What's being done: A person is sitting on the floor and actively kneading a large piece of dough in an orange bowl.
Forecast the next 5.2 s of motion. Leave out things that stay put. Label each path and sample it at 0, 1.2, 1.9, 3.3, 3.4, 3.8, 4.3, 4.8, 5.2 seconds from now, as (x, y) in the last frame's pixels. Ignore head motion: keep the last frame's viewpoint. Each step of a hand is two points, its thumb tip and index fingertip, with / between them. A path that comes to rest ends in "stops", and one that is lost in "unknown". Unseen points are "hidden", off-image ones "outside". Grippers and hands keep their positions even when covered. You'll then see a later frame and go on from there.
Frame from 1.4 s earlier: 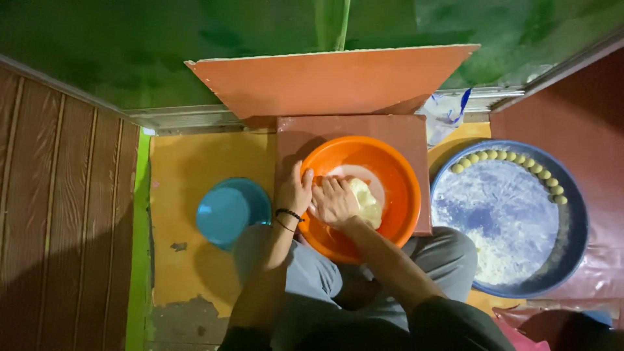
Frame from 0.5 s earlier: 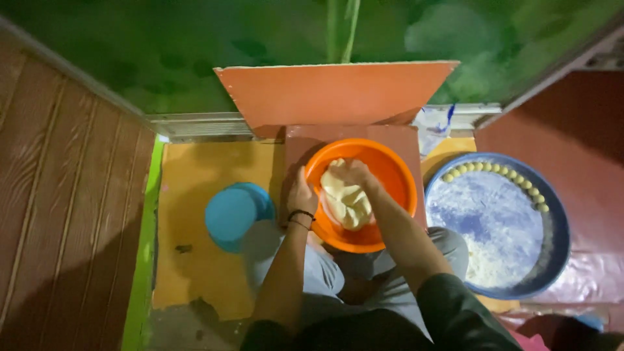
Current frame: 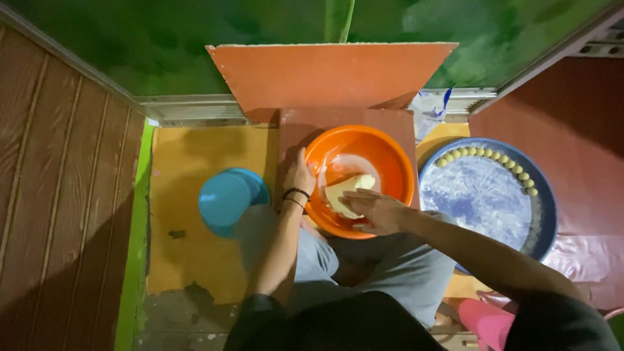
pale lump of dough: (348, 193) (347, 177) (348, 187) (364, 182) (361, 178) (355, 175) (347, 192) (363, 206) (374, 197)
orange plastic bowl: (357, 181) (359, 181) (361, 180) (365, 188) (363, 188) (356, 180) (360, 190) (359, 198) (366, 196)
left hand: (312, 165)/(306, 149) (314, 169)/(302, 153) (310, 182)/(301, 166) (314, 178)/(307, 160) (314, 180)/(305, 160) (311, 189)/(298, 172) (316, 176)/(313, 156) (316, 173)/(316, 150) (319, 174)/(318, 153)
right hand: (354, 224)/(349, 204) (322, 152)/(330, 152) (340, 180)/(340, 162) (322, 182)/(328, 171) (322, 177)/(328, 170) (330, 152)/(337, 156) (323, 184)/(325, 164) (349, 215)/(348, 209) (337, 212)/(343, 202)

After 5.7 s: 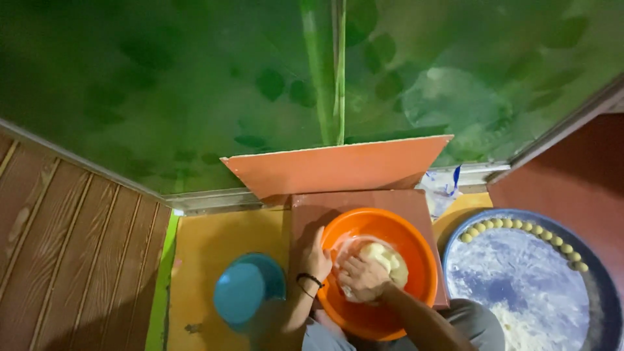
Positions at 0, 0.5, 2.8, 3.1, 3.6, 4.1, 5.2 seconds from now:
pale lump of dough: (378, 265) (376, 252) (361, 288) (357, 290) (358, 294) (357, 287) (356, 280)
orange plastic bowl: (376, 274) (373, 254) (373, 287) (373, 279) stops
left hand: (326, 253)/(323, 228) (330, 273)/(313, 256) (319, 269)/(313, 248) (324, 257)/(319, 236) (328, 252)/(323, 230) (330, 248)/(326, 226) (323, 257)/(316, 237)
right hand: (343, 287)/(342, 276) (337, 239)/(348, 227) (337, 261)/(349, 249) (344, 268)/(353, 259) (339, 281)/(348, 267) (341, 274)/(346, 260) (335, 267)/(348, 257)

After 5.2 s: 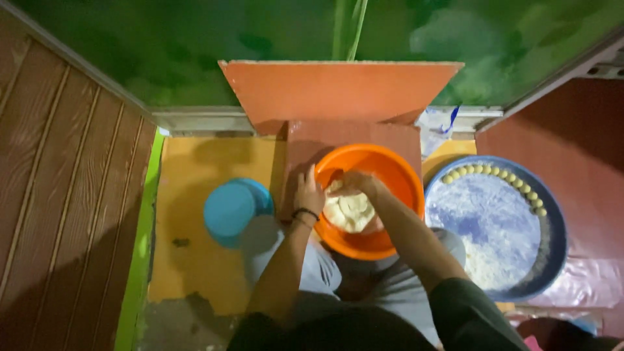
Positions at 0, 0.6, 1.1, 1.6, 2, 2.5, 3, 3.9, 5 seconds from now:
pale lump of dough: (348, 208) (348, 212) (344, 212) (362, 214) (360, 210) (343, 205) (348, 208) (364, 217) (340, 205)
left hand: (319, 183)/(313, 164) (323, 179)/(317, 161) (319, 180)/(314, 164) (322, 180)/(316, 163) (323, 176)/(316, 159) (315, 194)/(306, 176) (323, 180)/(313, 163) (323, 186)/(319, 168) (313, 197)/(302, 181)
right hand: (329, 193)/(342, 187) (346, 195)/(353, 193) (340, 196)/(353, 191) (327, 208)/(332, 182) (332, 181)/(338, 180) (333, 183)/(337, 177) (323, 192)/(333, 179) (324, 213)/(331, 204) (333, 176)/(337, 175)

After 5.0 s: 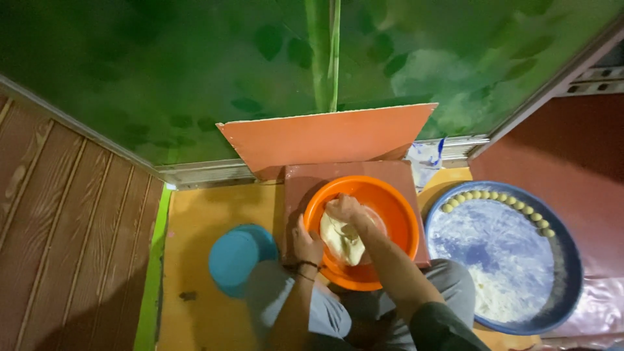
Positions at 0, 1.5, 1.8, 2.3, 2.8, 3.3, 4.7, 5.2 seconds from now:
pale lump of dough: (341, 235) (363, 239) (362, 236) (363, 223) (354, 234) (368, 253) (369, 228) (361, 246)
left hand: (314, 228)/(303, 214) (322, 221)/(319, 197) (322, 217)/(323, 194) (322, 228)/(308, 209) (317, 226)/(312, 212) (319, 225)/(312, 210) (321, 240)/(309, 219) (319, 221)/(318, 198)
right hand: (331, 207)/(336, 206) (335, 253)/(334, 237) (328, 241)/(330, 223) (330, 204)/(340, 201) (338, 223)/(346, 221) (348, 267)/(354, 254) (337, 203)/(347, 202) (341, 232)/(346, 213)

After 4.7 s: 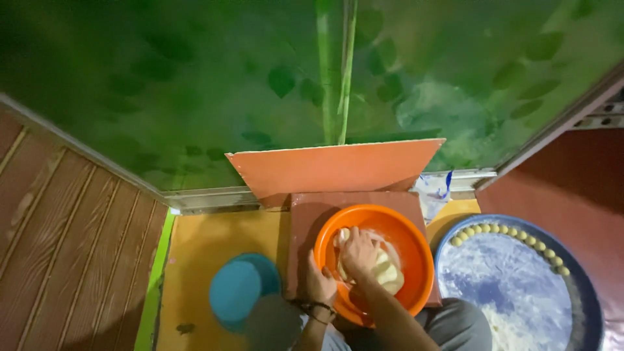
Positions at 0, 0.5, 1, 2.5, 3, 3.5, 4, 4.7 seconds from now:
pale lump of dough: (372, 263) (364, 282) (376, 281) (361, 285) (366, 301) (372, 297) (369, 290) (351, 279)
orange plastic bowl: (373, 265) (373, 277) (376, 281) (373, 280) (374, 282) (374, 283) (376, 288) (364, 279)
left hand: (324, 274)/(312, 252) (322, 255)/(322, 231) (328, 255)/(325, 232) (326, 272)/(316, 251) (324, 262)/(321, 239) (326, 262)/(325, 240) (329, 259)/(329, 237) (322, 270)/(307, 253)
right hand: (341, 237)/(350, 236) (344, 267)/(349, 247) (340, 283)/(351, 269) (341, 263)/(345, 249) (353, 318)/(360, 288) (345, 304)/(346, 281) (337, 268)/(344, 262) (336, 250)/(342, 245)

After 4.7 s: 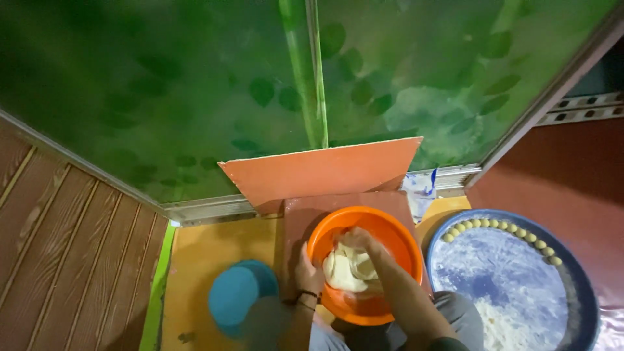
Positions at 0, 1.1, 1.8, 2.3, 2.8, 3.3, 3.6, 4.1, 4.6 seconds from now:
pale lump of dough: (352, 266) (369, 274) (367, 274) (351, 265) (356, 284) (364, 282) (364, 280) (360, 282) (352, 266)
orange plastic bowl: (364, 265) (370, 267) (374, 274) (368, 261) (371, 266) (369, 271) (372, 276) (372, 282) (365, 265)
left hand: (323, 257)/(307, 241) (324, 251)/(318, 233) (329, 237)/(324, 227) (323, 255)/(311, 243) (326, 248)/(319, 233) (326, 248)/(319, 233) (325, 249)/(321, 233) (331, 246)/(328, 229) (322, 276)/(304, 251)
right hand: (336, 238)/(342, 234) (331, 273)/(339, 248) (338, 242)/(347, 239) (334, 233)/(341, 237) (353, 283)/(354, 266) (333, 290)/(340, 279) (331, 283)/(334, 265) (330, 262)/(339, 256) (339, 230)/(346, 235)

